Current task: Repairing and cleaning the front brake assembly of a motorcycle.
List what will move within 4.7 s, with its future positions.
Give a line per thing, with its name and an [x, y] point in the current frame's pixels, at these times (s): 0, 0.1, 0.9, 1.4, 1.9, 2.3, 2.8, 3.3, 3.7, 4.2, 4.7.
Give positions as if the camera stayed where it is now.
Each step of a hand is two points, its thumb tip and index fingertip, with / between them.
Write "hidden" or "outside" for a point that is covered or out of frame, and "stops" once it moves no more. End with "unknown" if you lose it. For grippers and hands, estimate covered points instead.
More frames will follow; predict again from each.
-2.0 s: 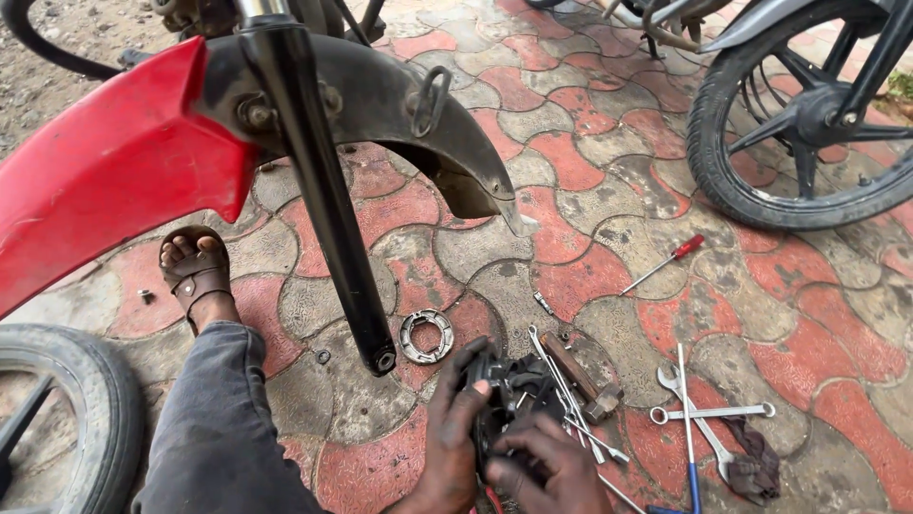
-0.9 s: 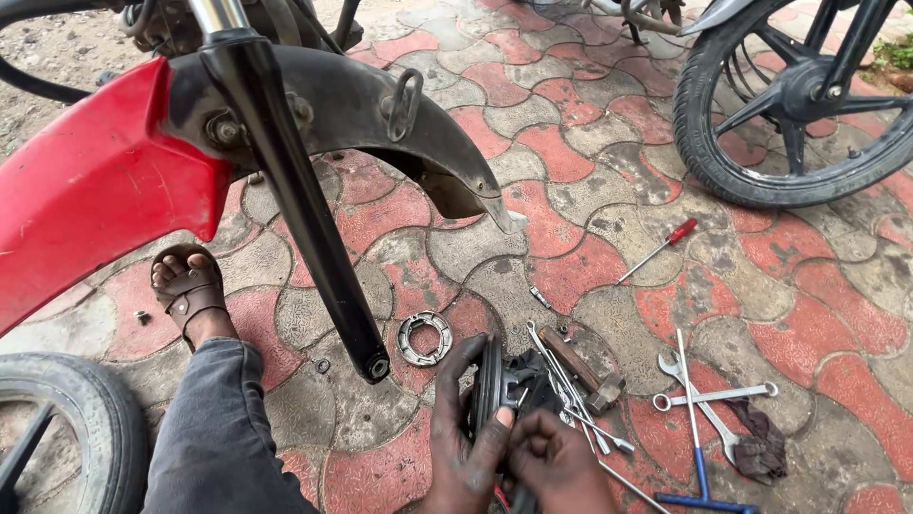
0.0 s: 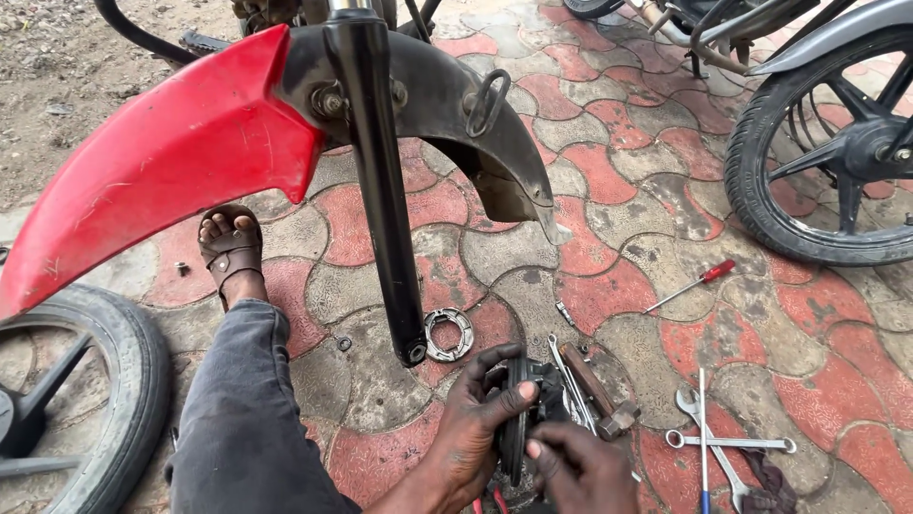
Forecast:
round black brake backing plate: [519, 417] [516, 418] [536, 412] [536, 419] [539, 427] [557, 400] [574, 378] [541, 377] [540, 399] [578, 435] [626, 387]
dark grey cleaning rag: [551, 450] [550, 452] [551, 476] [532, 478] [531, 462] [540, 429] [544, 415] [533, 428] [519, 427] [622, 484] [659, 474]
left hand: [531, 388]/[518, 351] [527, 383]/[514, 350] [526, 375]/[537, 362] [530, 401]/[525, 397] [534, 403]/[538, 401] [509, 396]/[520, 408] [563, 443]/[531, 398] [558, 431]/[536, 444] [525, 442]/[500, 428] [567, 412]/[562, 398] [572, 387]/[581, 383]
right hand: [533, 450]/[535, 438] [532, 464]/[535, 438] [535, 451]/[567, 399] [544, 441]/[559, 374] [541, 441]/[545, 385] [563, 411]/[578, 356] [571, 413]/[580, 351] [533, 406]/[539, 365] [523, 437]/[551, 365] [601, 451]/[579, 399] [631, 410]/[618, 400]

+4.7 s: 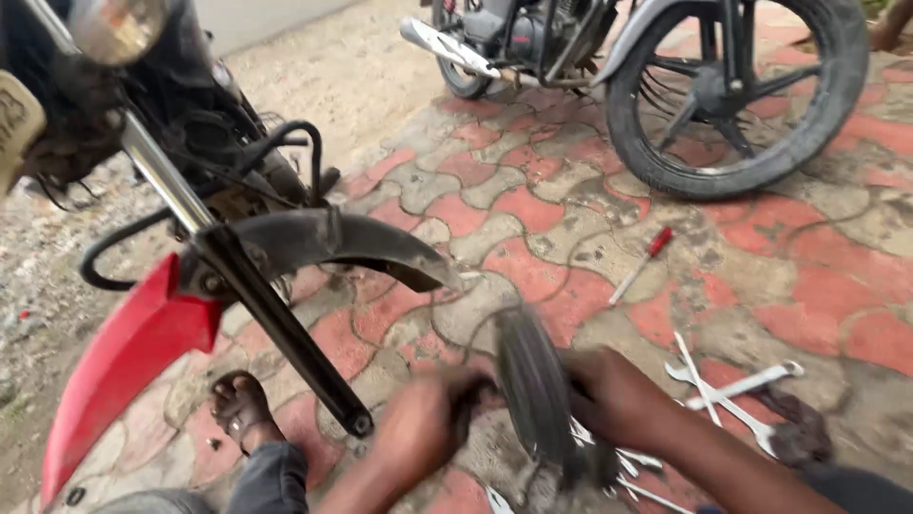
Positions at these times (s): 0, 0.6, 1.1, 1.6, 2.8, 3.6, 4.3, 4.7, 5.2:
round black brake backing plate: [534, 385] [520, 329] [518, 402] [516, 461] [495, 440] [505, 446] [512, 451] [521, 463] [518, 486]
dark grey cleaning rag: [588, 450] [599, 463] [583, 458] [477, 438] [608, 363] [530, 427] [484, 432] [493, 443] [497, 449]
left hand: [479, 405]/[489, 399] [494, 385]/[496, 370] [492, 400]/[496, 398] [488, 399]/[509, 439] [439, 390]/[487, 400] [496, 446]/[510, 408] [513, 478]/[520, 445] [509, 482]/[524, 456] [509, 492]/[523, 486]
right hand: [551, 404]/[544, 399] [555, 384]/[561, 380] [550, 389]/[547, 389] [528, 444]/[537, 441] [655, 305]/[653, 315] [528, 438]/[501, 414] [522, 433]/[508, 415] [526, 443]/[518, 425] [535, 455]/[518, 434]

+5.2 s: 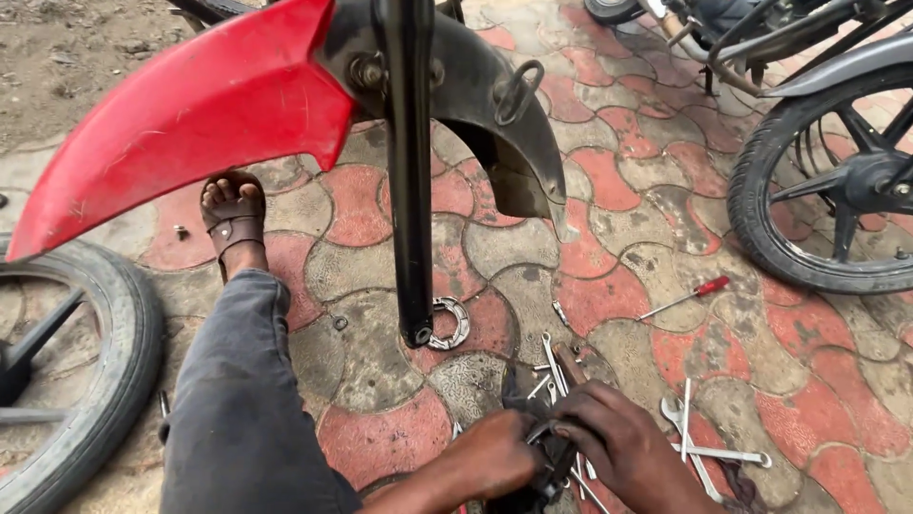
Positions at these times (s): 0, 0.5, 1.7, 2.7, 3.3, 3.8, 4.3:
round black brake backing plate: [536, 457] [521, 493] [510, 491] [538, 402] [538, 420] [540, 380] [560, 401]
dark grey cleaning rag: [528, 411] [543, 414] [544, 431] [608, 408] [581, 411] [611, 423] [618, 409]
left hand: [527, 459]/[531, 455] [512, 475]/[531, 457] [506, 479]/[531, 459] [515, 341]/[534, 359] [520, 371]/[532, 379] [503, 379]/[517, 333] [557, 425]/[560, 357]
right hand: [571, 440]/[565, 413] [594, 451]/[574, 426] [565, 452]/[570, 433] [624, 402]/[626, 375] [576, 429]/[580, 397] [609, 423]/[615, 410] [615, 413]/[608, 392]

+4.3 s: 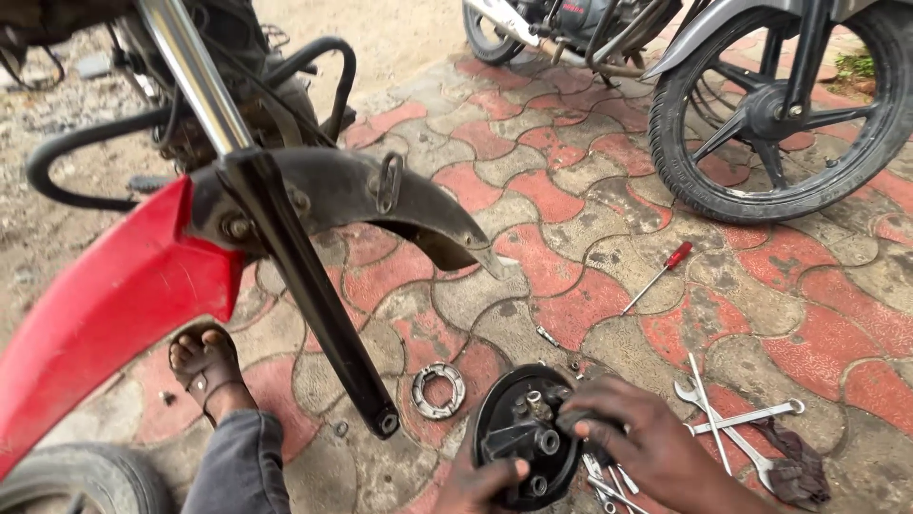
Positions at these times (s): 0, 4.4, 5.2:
round black brake backing plate: [528, 435] hidden [480, 419]
dark grey cleaning rag: [582, 423] [534, 459] [528, 457]
right hand: [579, 428]/[569, 409] [537, 468]/[526, 438] [531, 442]/[527, 424]

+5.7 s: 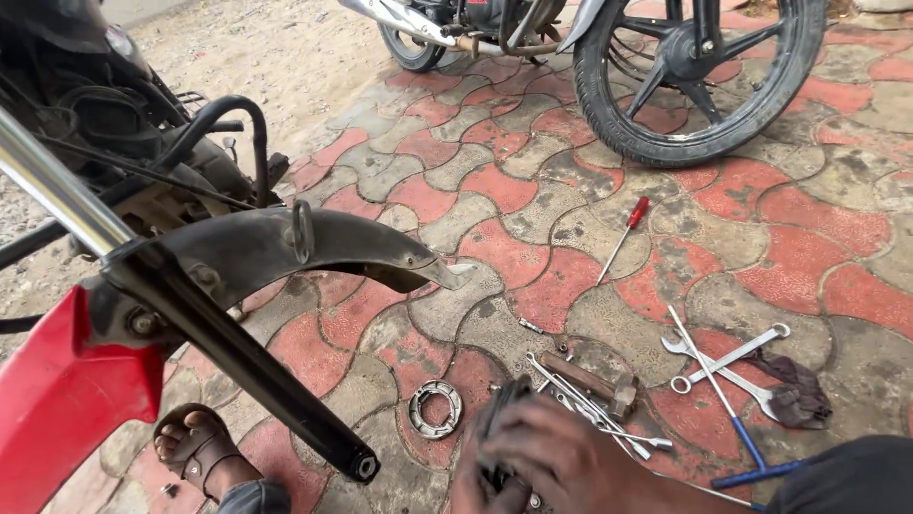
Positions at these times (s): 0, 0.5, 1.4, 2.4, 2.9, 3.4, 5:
round black brake backing plate: [499, 435] [515, 449] [514, 450] [507, 444] [497, 432] [515, 445] hidden
dark grey cleaning rag: [506, 478] [549, 432] [543, 436] [548, 416] [628, 413] [457, 394] [452, 443]
left hand: [515, 487]/[499, 402] [523, 494]/[505, 411] [524, 489]/[510, 405] [513, 499]/[497, 409] [481, 466]/[472, 401] [497, 457]/[496, 401] unknown
right hand: [505, 472]/[491, 455] [540, 402]/[536, 393] [532, 421]/[519, 399] [556, 390]/[539, 380] [603, 363]/[593, 360] [529, 379]/[524, 373] [546, 412]/[539, 394]

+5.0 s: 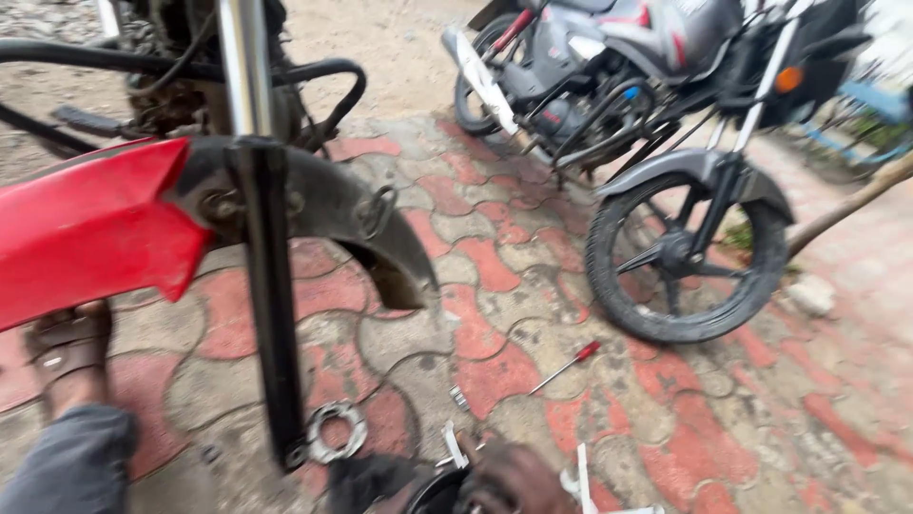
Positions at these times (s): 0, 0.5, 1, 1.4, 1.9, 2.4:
round black brake backing plate: hidden hidden [443, 512] outside [457, 513] outside
dark grey cleaning rag: [371, 483] [378, 477] [366, 494] [370, 490] [381, 489] [398, 480]
right hand: [475, 495]/[478, 474] [448, 457]/[457, 445] [481, 494]/[490, 480] [482, 492]/[497, 476] [487, 488]/[497, 473] [512, 511]/[518, 486]

